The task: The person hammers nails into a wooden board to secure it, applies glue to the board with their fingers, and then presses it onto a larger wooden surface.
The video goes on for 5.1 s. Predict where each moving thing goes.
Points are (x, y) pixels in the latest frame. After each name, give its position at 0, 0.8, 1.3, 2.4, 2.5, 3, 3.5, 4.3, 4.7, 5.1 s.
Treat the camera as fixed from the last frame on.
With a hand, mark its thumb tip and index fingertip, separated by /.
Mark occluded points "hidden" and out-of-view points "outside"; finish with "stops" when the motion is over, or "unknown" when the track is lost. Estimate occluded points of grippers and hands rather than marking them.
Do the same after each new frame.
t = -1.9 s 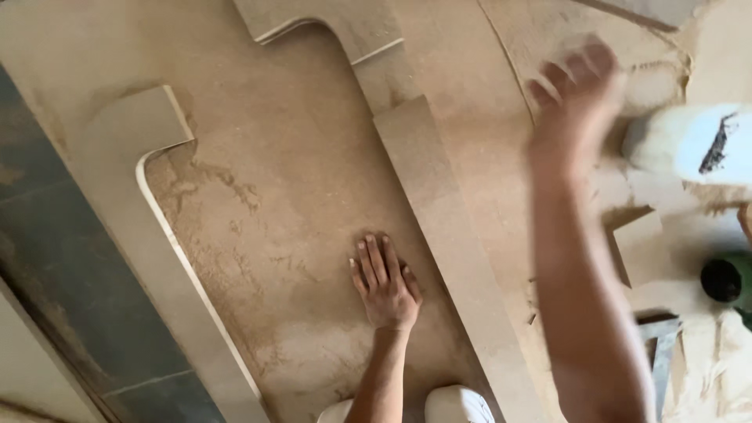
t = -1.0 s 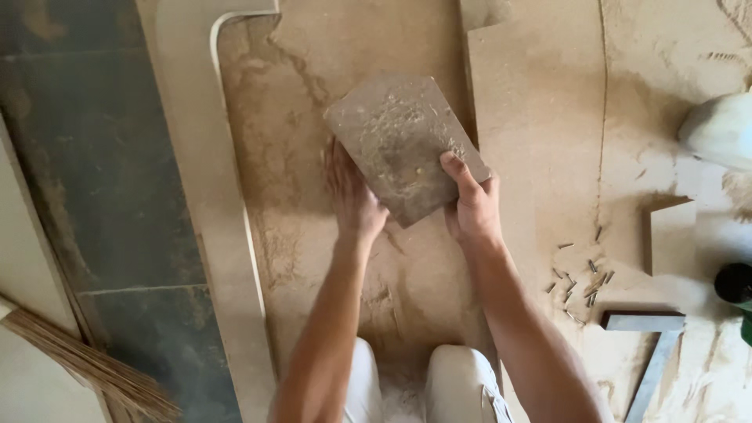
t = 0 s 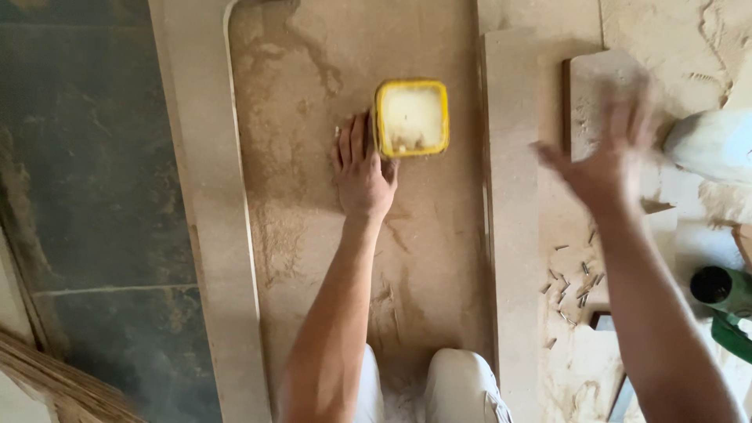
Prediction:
left hand: (393, 152)/(371, 114) (391, 145)/(360, 110) (394, 153)/(364, 120) (442, 183)/(431, 149) stops
right hand: (529, 159)/(589, 93) (439, 164)/(441, 112) (464, 192)/(457, 143) (511, 112)/(508, 71) (511, 128)/(509, 87) (515, 211)/(511, 172) (502, 242)/(515, 205) (453, 170)/(449, 125) (508, 143)/(489, 108) (546, 74)/(538, 35)

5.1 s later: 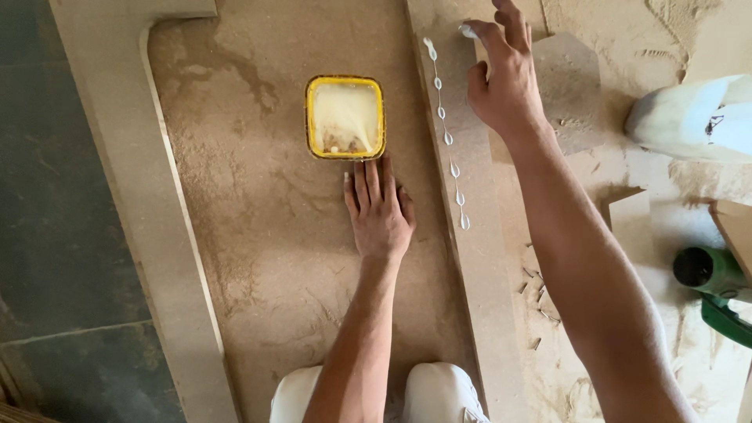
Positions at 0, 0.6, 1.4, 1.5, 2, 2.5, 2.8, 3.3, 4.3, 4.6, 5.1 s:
yellow-rimmed glue tub: (345, 118) (345, 118) (345, 118) (345, 118) (345, 118) (345, 118) (345, 118) (345, 118) (345, 118) (345, 118) (378, 215)
left hand: (401, 188)/(383, 154) (401, 187)/(383, 154) (400, 185)/(381, 151) (399, 185)/(380, 154) (407, 193)/(386, 158) (412, 194)/(385, 155) (403, 187)/(384, 154) (402, 186)/(384, 153) (394, 237)/(377, 202) (395, 250)/(375, 218) (376, 249)/(340, 225)
right hand: (489, 67)/(473, 27) (498, 148)/(481, 114) (497, 254)/(492, 218) (472, 230)/(470, 193) (358, 177)/(365, 119) (403, 192)/(379, 150) (467, 108)/(450, 65) (469, 110)/(462, 66) (469, 240)/(474, 200) (367, 162)/(352, 99) (392, 243)/(396, 198)

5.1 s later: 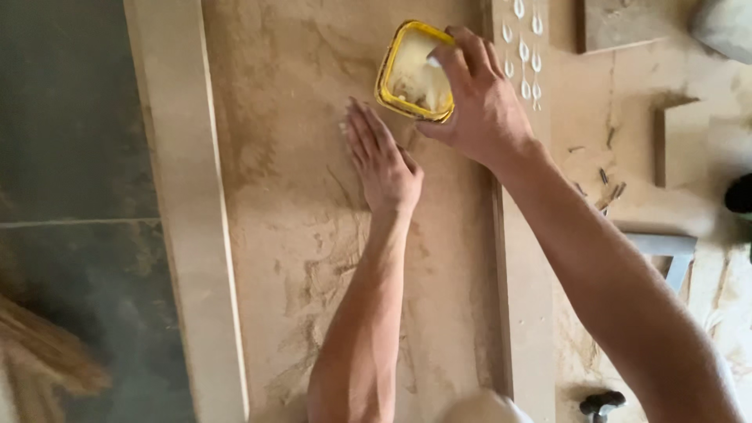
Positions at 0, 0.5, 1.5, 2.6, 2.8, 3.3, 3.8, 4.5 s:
yellow-rimmed glue tub: (417, 72) (413, 222) stops
left hand: (401, 149)/(366, 108) (388, 254)/(353, 232) (436, 277)/(435, 246) (441, 307)/(442, 281) (440, 309)/(441, 281) (430, 304)/(431, 278) stops
right hand: (423, 127)/(437, 58) (416, 259)/(431, 217) (549, 130)/(545, 95) (538, 316)/(548, 281) (538, 343)/(549, 309) (537, 380)/(550, 350) (421, 265)/(429, 216) (443, 286)/(441, 242)

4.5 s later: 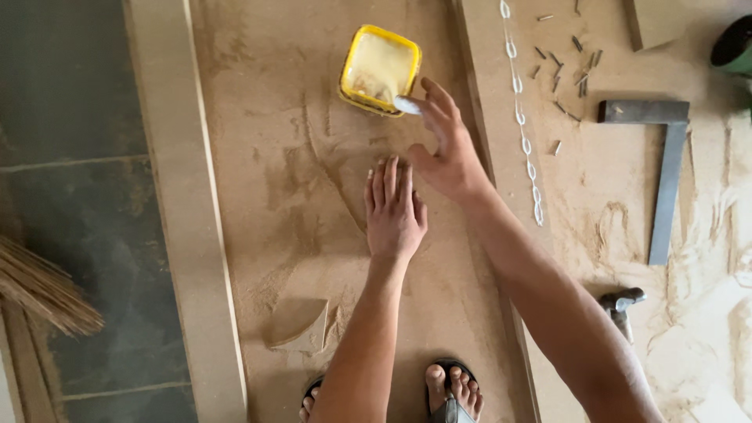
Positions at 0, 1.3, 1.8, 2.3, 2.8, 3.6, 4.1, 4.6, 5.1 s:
right hand: (418, 147)/(409, 94) (496, 126)/(491, 79) (510, 228)/(510, 183) (505, 233)/(521, 190) (377, 125)/(380, 59) (460, 106)/(445, 63) (504, 21)/outside (519, 168)/(517, 120) (529, 257)/(536, 213)

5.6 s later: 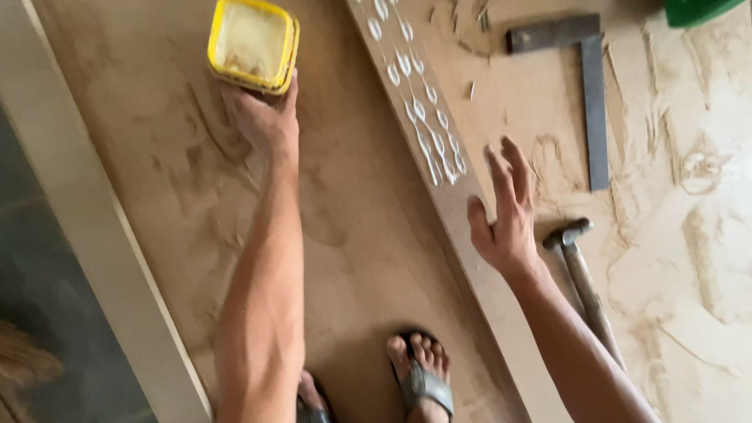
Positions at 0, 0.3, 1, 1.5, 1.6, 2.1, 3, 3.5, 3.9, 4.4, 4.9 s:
yellow-rimmed glue tub: (253, 45) (307, 127) (314, 140) (316, 136) (316, 135) (324, 132) (299, 91) (292, 89) stops
long straight wooden strip: (452, 194) (459, 197) (404, 58) (379, 20) (383, 32) stops
left hand: (296, 73)/(219, 62) (338, 148)/(280, 128) (341, 168)/(286, 144) (345, 168)/(287, 145) (345, 167)/(286, 143) (344, 167)/(273, 130) (335, 133)/(262, 113) (366, 176)/(320, 151) (371, 180)/(337, 151) (367, 180)/(337, 148) (364, 180)/(336, 148)
right hand: (475, 199)/(489, 149) (438, 235)/(487, 172) (392, 109)/(449, 12) (370, 76)/outside (373, 87)/(417, 3) (337, 220)/(335, 120) (391, 164)/(358, 110) (420, 17)/outside (438, 69)/(412, 29) (459, 169)/(446, 125) (478, 230)/(469, 188)

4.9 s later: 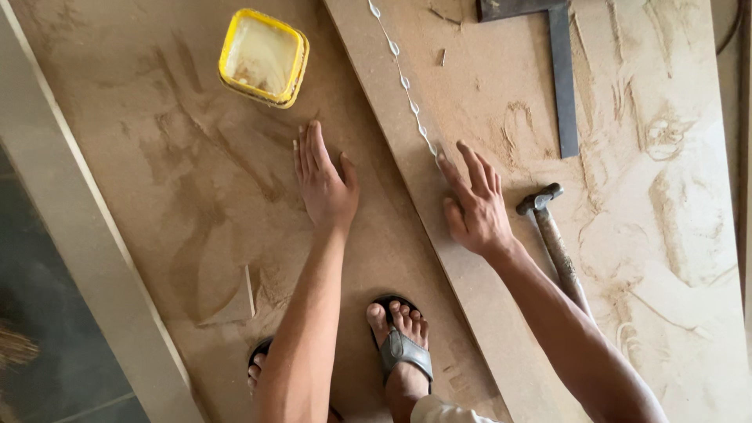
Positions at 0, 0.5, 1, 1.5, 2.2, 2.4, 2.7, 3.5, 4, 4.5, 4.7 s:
right hand: (453, 201)/(443, 158) (375, 149)/(367, 95) (287, 118)/(287, 55) (322, 134)/(291, 95) (370, 31)/outside (382, 76)/(358, 34) (401, 136)/(383, 92) (428, 189)/(417, 150) (267, 125)/(259, 38) (310, 126)/(298, 98) (322, 139)/(295, 99)

